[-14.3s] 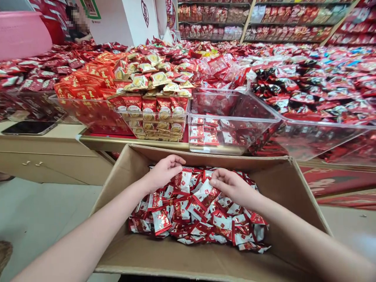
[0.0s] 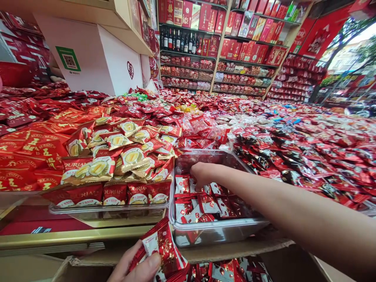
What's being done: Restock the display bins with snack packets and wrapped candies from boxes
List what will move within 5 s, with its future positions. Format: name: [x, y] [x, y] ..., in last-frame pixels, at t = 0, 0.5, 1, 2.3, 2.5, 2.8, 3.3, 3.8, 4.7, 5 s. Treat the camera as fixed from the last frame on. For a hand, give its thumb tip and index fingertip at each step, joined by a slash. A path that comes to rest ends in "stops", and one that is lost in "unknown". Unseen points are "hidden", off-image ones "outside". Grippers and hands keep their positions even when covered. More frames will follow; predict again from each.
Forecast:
bunch of red and white candy packets: hidden hidden [161, 257] outside outside [153, 280] [156, 276] [156, 278] [157, 273] [158, 273]
red and white candy packet: hidden hidden hidden [197, 175] [187, 190] [187, 197] hidden hidden hidden hidden
right hand: [198, 191]/[197, 181] [209, 186]/[202, 178] [203, 188]/[206, 181] [197, 183]/[200, 168] [190, 196]/[187, 187] [185, 214]/[183, 200] [215, 210]/[213, 195] [215, 219]/[215, 209] [207, 180]/[209, 180] [204, 184]/[207, 182]

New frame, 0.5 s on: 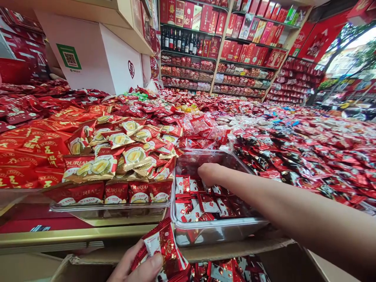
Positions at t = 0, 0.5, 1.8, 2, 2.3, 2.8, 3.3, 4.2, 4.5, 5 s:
bunch of red and white candy packets: hidden [162, 255] outside outside [154, 278] [156, 274] [156, 276] [158, 271] [159, 272] [156, 277]
red and white candy packet: hidden hidden [198, 175] [187, 190] [187, 196] hidden hidden hidden hidden hidden
right hand: [209, 186]/[202, 178] [203, 187]/[205, 181] [198, 182]/[201, 168] [190, 196]/[188, 187] [185, 213]/[183, 199] [214, 210]/[212, 195] [214, 219]/[214, 209] [207, 180]/[209, 180] [204, 184]/[207, 182] [204, 217]/[204, 208]

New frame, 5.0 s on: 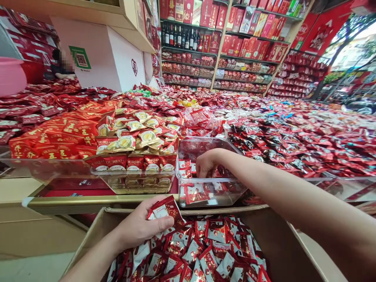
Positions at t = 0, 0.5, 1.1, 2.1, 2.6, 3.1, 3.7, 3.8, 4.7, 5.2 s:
left hand: [174, 217]/[172, 199] [172, 219]/[173, 201] [170, 221]/[173, 204] [171, 216]/[173, 204] [170, 215]/[170, 198] [169, 218]/[171, 209] [169, 216]/[172, 203] stops
right hand: [200, 185]/[201, 182] [198, 193]/[198, 191] [204, 186]/[202, 183] [213, 180]/[212, 177] [202, 183]/[202, 179] [191, 192]/[178, 174] [188, 182]/[184, 175] [188, 178]/[187, 174] [203, 181]/[204, 179] [203, 179]/[198, 183]

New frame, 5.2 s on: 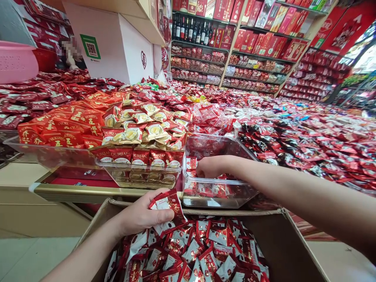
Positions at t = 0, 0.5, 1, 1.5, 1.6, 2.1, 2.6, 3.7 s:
bunch of red and white candy packets: [167, 210] [168, 212] [169, 213] [164, 213] [161, 215] [161, 216] [161, 212] [163, 214]
red and white candy packet: hidden hidden hidden [177, 216] [185, 227] [220, 156] hidden hidden
left hand: [174, 213]/[175, 199] [173, 214]/[177, 201] [174, 215]/[179, 202] [178, 215]/[177, 208] [177, 213]/[177, 207] [178, 215]/[178, 207] [176, 214]/[178, 208] [177, 210]/[179, 203]

